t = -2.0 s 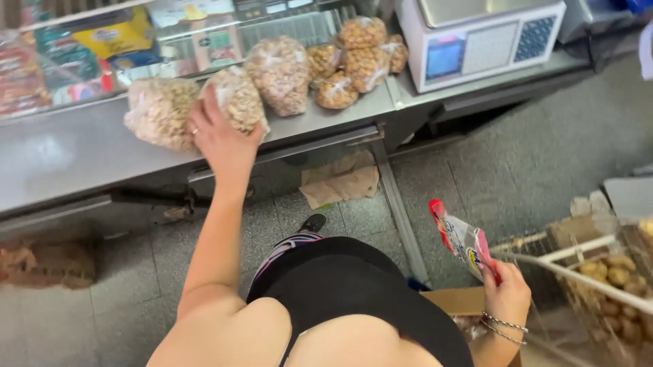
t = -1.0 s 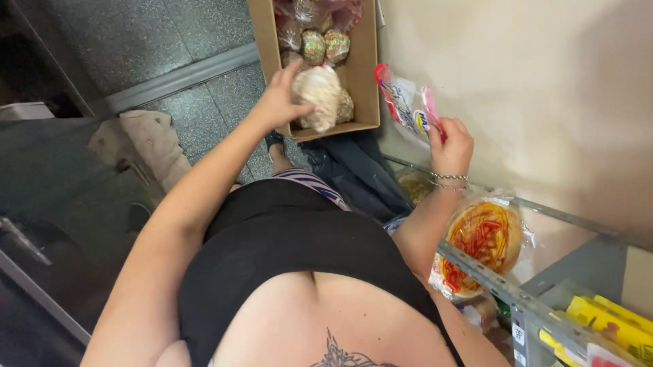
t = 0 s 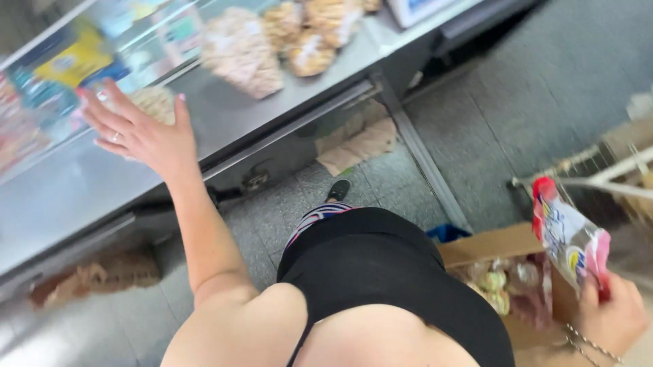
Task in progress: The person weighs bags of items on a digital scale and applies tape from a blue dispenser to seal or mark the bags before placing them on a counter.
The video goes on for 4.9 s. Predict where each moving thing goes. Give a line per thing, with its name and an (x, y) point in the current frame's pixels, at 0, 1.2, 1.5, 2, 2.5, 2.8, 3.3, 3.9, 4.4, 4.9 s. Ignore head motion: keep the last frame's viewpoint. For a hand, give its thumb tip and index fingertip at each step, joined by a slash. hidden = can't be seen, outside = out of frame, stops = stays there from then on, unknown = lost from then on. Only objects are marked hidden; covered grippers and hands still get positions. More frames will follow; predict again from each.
large clear bag of pale puffed snacks: (153, 107) (464, 288) (455, 279) (455, 279) (455, 279) (455, 279) (455, 279) hidden hidden hidden
large clear bag of pale puffed snacks: (241, 51) (241, 51) (241, 51) (241, 51) (181, 27) (439, 85) (444, 275) stops
empty red and clear Malba peanut packet: (567, 234) outside outside outside outside outside (627, 353) (596, 260) (538, 264) (426, 299)
left hand: (179, 92)/(104, 83) (498, 287)/(545, 270) (455, 188)/(463, 162) (203, 45)/(122, 42) (213, 52)/(136, 20) (470, 129)/(495, 55) (569, 301)/outside (573, 207)/(578, 203) (528, 211)/(531, 206) (446, 254)/(457, 249)
right hand: (587, 275)/(598, 274) outside outside outside outside outside outside outside (554, 302)/(618, 311) (410, 310)/(426, 316)

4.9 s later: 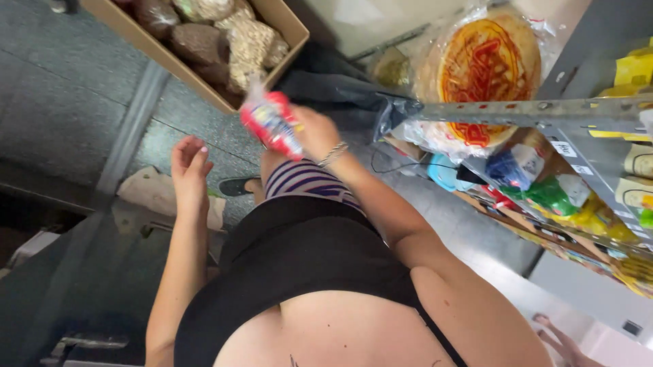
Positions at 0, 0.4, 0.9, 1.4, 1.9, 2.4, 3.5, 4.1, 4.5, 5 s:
empty red and clear Malba peanut packet: (271, 120) (331, 91) (341, 137) (314, 90) (322, 103) (304, 101) hidden hidden hidden hidden
left hand: (206, 149)/(193, 138) (296, 144)/(298, 136) (279, 167)/(278, 162) (280, 122)/(277, 101) (326, 167)/(328, 165) (318, 169)/(319, 164) outside outside outside outside
right hand: (292, 129)/(287, 111) (352, 115)/(343, 102) (343, 124)/(344, 131) (350, 72)/(343, 72) (332, 74)/(327, 85) (318, 92)/(329, 101) (103, 236)/(99, 237) outside outside outside

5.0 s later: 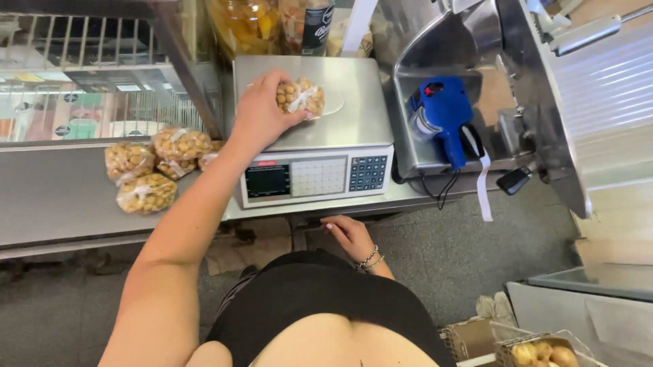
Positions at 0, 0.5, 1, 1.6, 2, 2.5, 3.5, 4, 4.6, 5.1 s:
left hand: (308, 117)/(288, 84) (440, 259)/(442, 238) (195, 143)/(183, 111) (210, 169)/(221, 193) (221, 172)/(229, 197) (222, 173)/(232, 194) (219, 161)/(232, 187) stops
right hand: (329, 224)/(322, 220) (382, 206)/(371, 215) (382, 192)/(368, 197) (413, 180)/(408, 176) (370, 182)/(380, 158) (367, 181)/(369, 160) (372, 191)/(369, 181) (370, 189)/(367, 181) (385, 177)/(379, 173) (386, 178)/(383, 167)

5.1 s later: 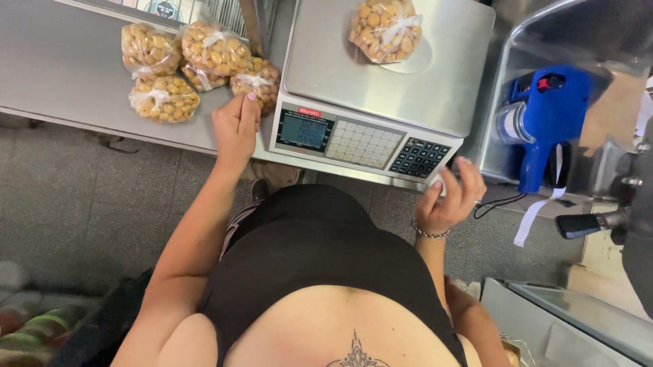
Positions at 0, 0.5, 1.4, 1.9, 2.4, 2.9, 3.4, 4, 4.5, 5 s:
small knotted bag of coated peanuts: (385, 30) (385, 30) (385, 30) (385, 30) (385, 30) (385, 30) (385, 30) (385, 30) (386, 58) (379, 57)
blue price label gun: (549, 110) (549, 106) (415, 158) (410, 189) (404, 185) (407, 187) (407, 185) (477, 184) (460, 176) (453, 162)
left hand: (250, 92)/(259, 124) (251, 91)/(256, 123) (422, 212)/(408, 87) (402, 249)/(414, 124) (400, 248)/(409, 128) (403, 249)/(413, 129) (402, 243)/(405, 119) (391, 46)/(422, 35) (365, 28)/(379, 22) (349, 46)/(374, 34)
right hand: (438, 181)/(440, 166) (516, 149)/(562, 147) (388, 207)/(401, 175) (461, 195)/(439, 195) (455, 181)/(429, 188) (450, 168)/(426, 214) (460, 191)/(412, 205) (425, 204)/(430, 190) (414, 201)/(419, 187) (409, 193)/(417, 175)

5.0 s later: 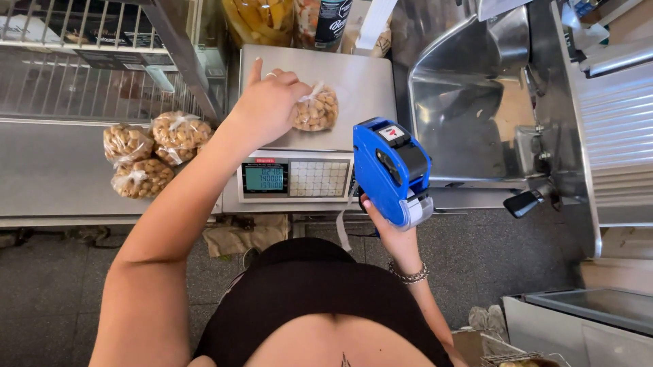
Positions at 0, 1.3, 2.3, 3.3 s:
blue price label gun: (392, 170) (386, 187) (386, 199) (367, 201)
left hand: (288, 105)/(305, 93) (317, 111)/(308, 87) (297, 130)/(268, 75) (114, 188)/(70, 175)
right hand: (365, 204)/(369, 190) (372, 229)/(372, 237) (381, 241)/(393, 204) (352, 239)/(349, 216)

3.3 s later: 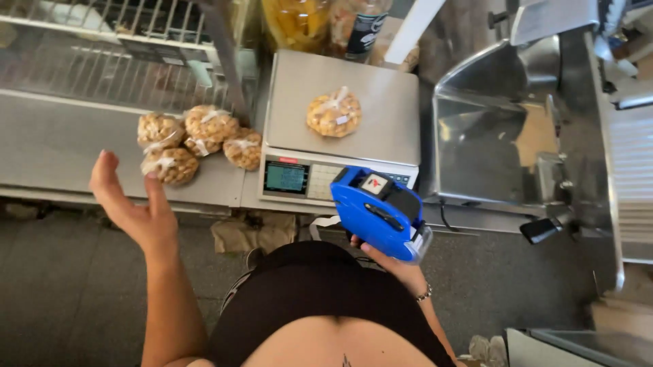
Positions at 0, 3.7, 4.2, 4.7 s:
right hand: (361, 248)/(361, 225) (368, 250)/(373, 248) (367, 251)/(371, 247) (366, 256)/(375, 222)

